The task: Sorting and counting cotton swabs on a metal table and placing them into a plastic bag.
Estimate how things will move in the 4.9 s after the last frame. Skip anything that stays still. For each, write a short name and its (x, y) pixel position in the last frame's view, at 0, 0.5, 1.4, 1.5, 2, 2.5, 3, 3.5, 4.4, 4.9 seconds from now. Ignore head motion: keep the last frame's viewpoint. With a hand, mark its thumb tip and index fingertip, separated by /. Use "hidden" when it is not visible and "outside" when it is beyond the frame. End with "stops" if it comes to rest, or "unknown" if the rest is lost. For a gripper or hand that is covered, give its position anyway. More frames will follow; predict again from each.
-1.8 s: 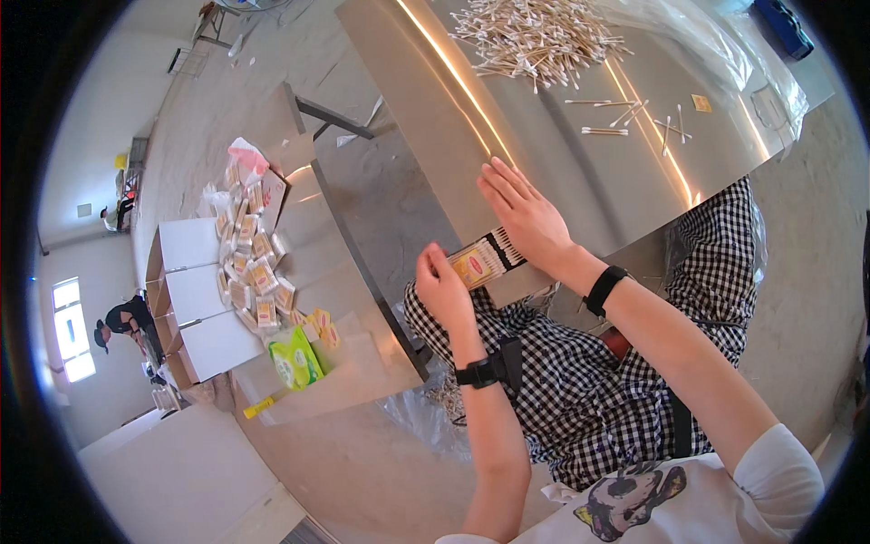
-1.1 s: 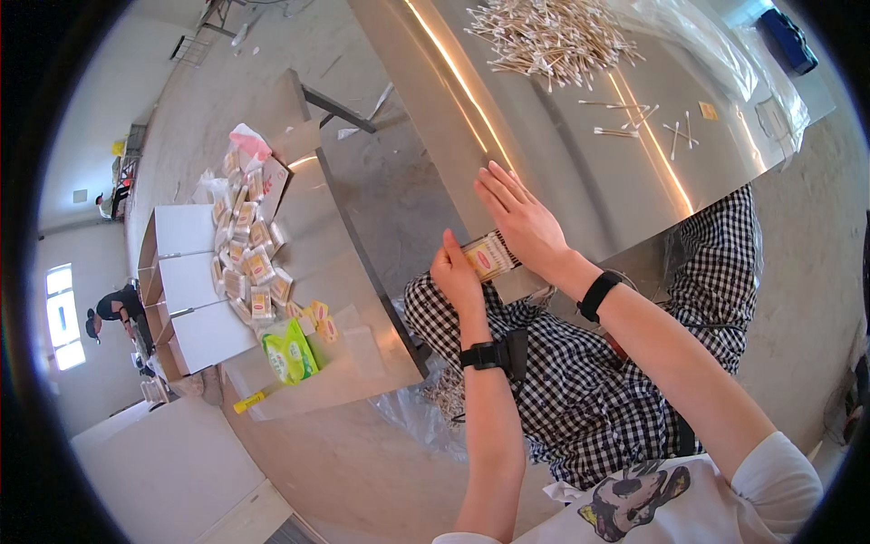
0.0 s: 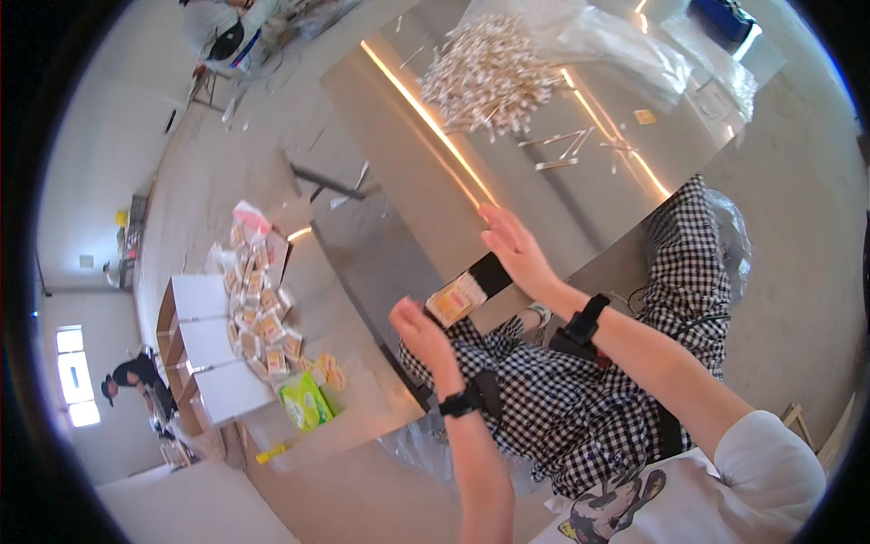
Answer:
bunch of cotton swabs: (578, 150) (578, 150) (577, 150) (584, 153) (577, 158) (577, 188) (584, 190) (575, 201) (549, 217) (563, 213)
left hand: (407, 300)/(411, 301) (530, 232)/(509, 206) (540, 231)/(517, 207) (542, 230)/(517, 205) (549, 227)/(537, 209) (548, 227)/(541, 215) (550, 226)/(543, 216) (548, 226)/(543, 217) (548, 228)/(537, 209) (552, 226)/(548, 213)
right hand: (490, 233)/(485, 206) (626, 160)/(609, 135) (560, 180)/(546, 165) (554, 199)/(542, 188) (581, 180)/(556, 142) (588, 197)/(564, 175) (599, 200)/(575, 166) (587, 180)/(583, 177) (557, 217)/(549, 209) (604, 195)/(600, 180)

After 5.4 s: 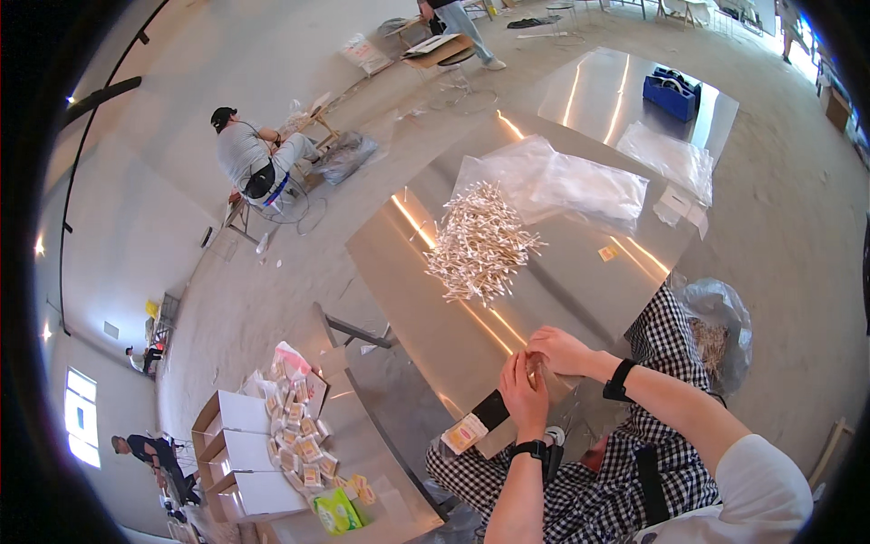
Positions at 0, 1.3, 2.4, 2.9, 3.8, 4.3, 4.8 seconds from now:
bunch of cotton swabs: (531, 360) hidden (526, 333) (532, 338) (541, 342) (527, 346) (550, 337)
left hand: (537, 367)/(524, 353) (471, 307)/(459, 297) (499, 322)/(488, 312) (512, 361)/(498, 344) (525, 364)/(522, 356) (497, 361)/(495, 358) (535, 352)/(530, 337)
right hand: (537, 358)/(532, 354) (525, 334)/(524, 333) (547, 348)/(541, 341) (558, 348)/(551, 342) (555, 340)/(548, 336) (558, 344)/(551, 338) (567, 340)/(549, 308)

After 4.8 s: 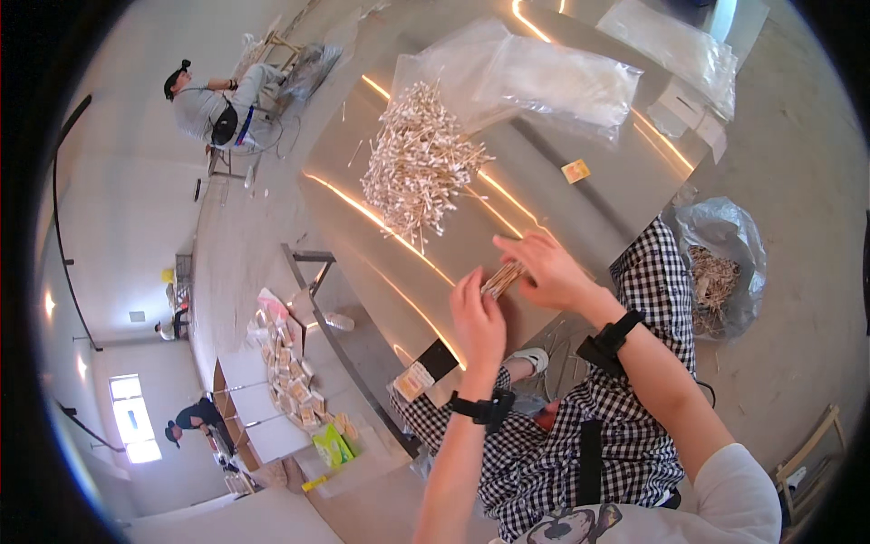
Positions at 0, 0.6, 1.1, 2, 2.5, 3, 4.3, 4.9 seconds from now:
bunch of cotton swabs: (502, 279) (505, 260) (505, 273) (504, 274) (506, 292) (499, 301) stops
left hand: (489, 293)/(483, 274) (539, 269)/(484, 245) (556, 300)/(503, 271) unknown
right hand: (527, 280)/(499, 243) (551, 248)/(532, 223) (538, 259)/(516, 242) (535, 261)/(516, 242) (531, 247)/(522, 229) (526, 249)/(510, 230) (540, 267)/(528, 276) (534, 286)/(535, 294)

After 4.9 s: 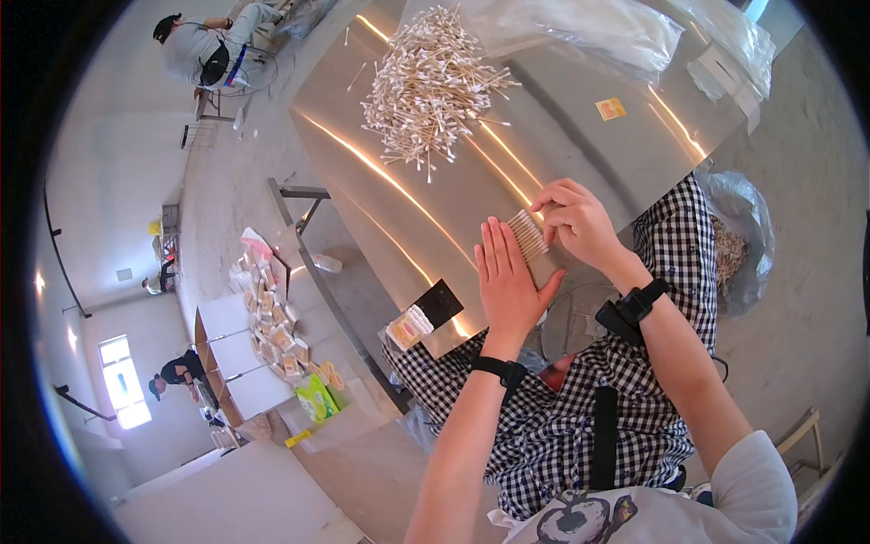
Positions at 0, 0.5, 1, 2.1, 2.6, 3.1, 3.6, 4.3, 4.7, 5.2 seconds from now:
bunch of cotton swabs: (522, 238) (525, 238) (524, 239) (524, 240) (525, 240) (525, 241) (526, 241) (515, 256) (450, 293) (447, 296)
right hand: (554, 227)/(555, 236) (560, 227)/(559, 233) (563, 221)/(556, 230) (557, 213)/(546, 216) (556, 215)/(547, 219) (554, 213)/(543, 213) (542, 212)/(536, 211) (516, 217)/(499, 187) (453, 255)/(430, 228) (449, 266)/(426, 243)

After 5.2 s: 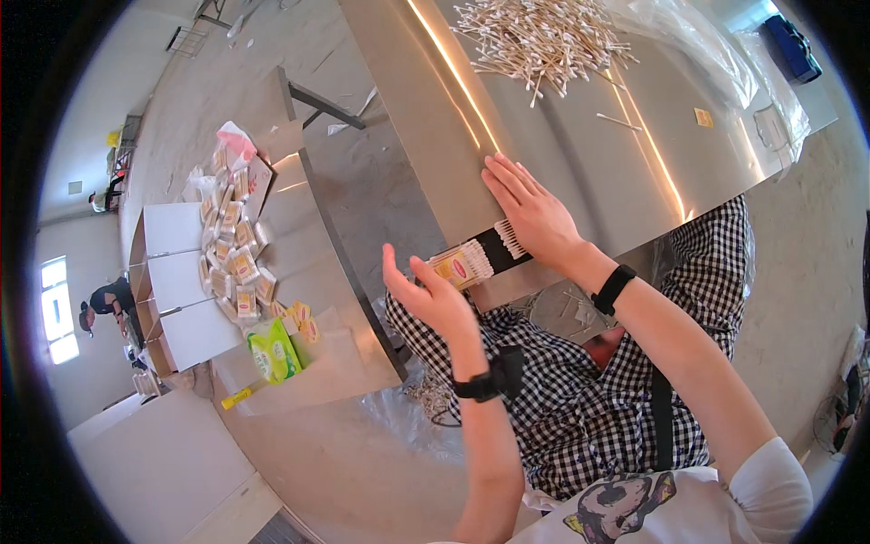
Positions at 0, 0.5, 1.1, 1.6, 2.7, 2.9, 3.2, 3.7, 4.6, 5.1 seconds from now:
small plastic swab bag with yellow label: (459, 267) (467, 264) (463, 263) (456, 270) (555, 270) (586, 245) (587, 237) (590, 246) (576, 247) (580, 265)
bunch of cotton swabs: (514, 238) (490, 254) hidden hidden hidden hidden hidden hidden hidden hidden
left hand: (413, 255)/(399, 240) (429, 233)/(443, 263) (457, 265)/(435, 240) (469, 283)/(461, 244) (549, 251)/(538, 243) (574, 225)/(566, 218) (575, 222)/(573, 214) (578, 234)/(581, 222) (542, 263)/(531, 243) (567, 288)/(551, 263)
right hand: (507, 207)/(489, 173) (484, 222)/(467, 188) (477, 210)/(465, 192) (470, 246)/(462, 210) (575, 238)/(545, 232) (599, 215)/(577, 208) (588, 215)/(571, 204) (595, 232)/(578, 217) (571, 282)/(569, 241) (589, 285)/(577, 230)

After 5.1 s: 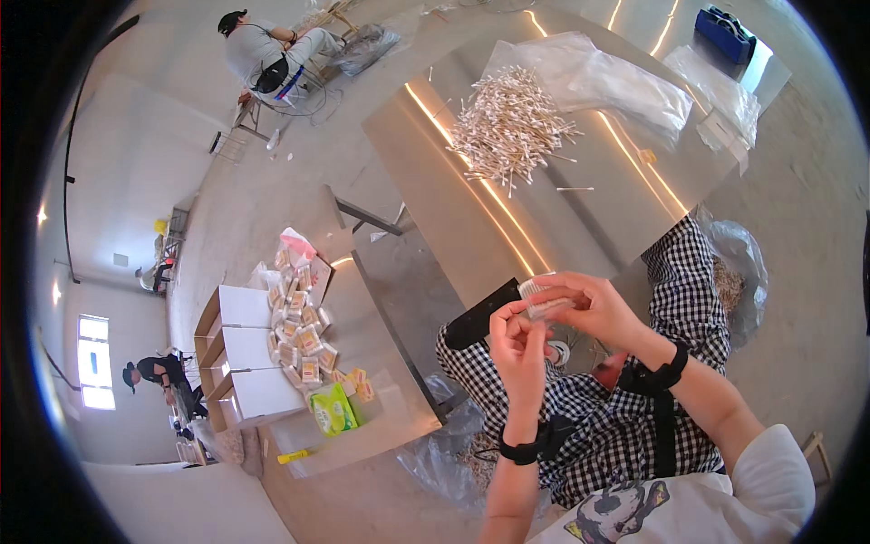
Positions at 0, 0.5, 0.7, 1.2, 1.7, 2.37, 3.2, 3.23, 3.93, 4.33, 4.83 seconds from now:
small plastic swab bag with yellow label: (541, 301) (543, 296) (549, 288) (562, 289) (565, 295) (553, 288) (554, 297) (554, 296) (558, 342) (577, 353) (574, 352)
left hand: (538, 320)/(524, 305) (537, 296)/(536, 284) (541, 286)/(539, 277) (549, 286)/(548, 276) (556, 291)/(554, 287) (531, 286)/(534, 277) (534, 294)/(532, 294) (531, 294)/(530, 294) (546, 335)/(540, 328) (558, 337)/(550, 332) (555, 340)/(547, 334)
right hand: (553, 314)/(536, 278) (549, 294)/(538, 278) (553, 277)/(553, 275) (562, 274)/(559, 273) (565, 282)/(568, 281) (554, 276)/(553, 271) (557, 279)/(556, 279) (557, 279)/(556, 279) (558, 330)/(558, 326) (569, 326)/(567, 320) (566, 334)/(566, 328)

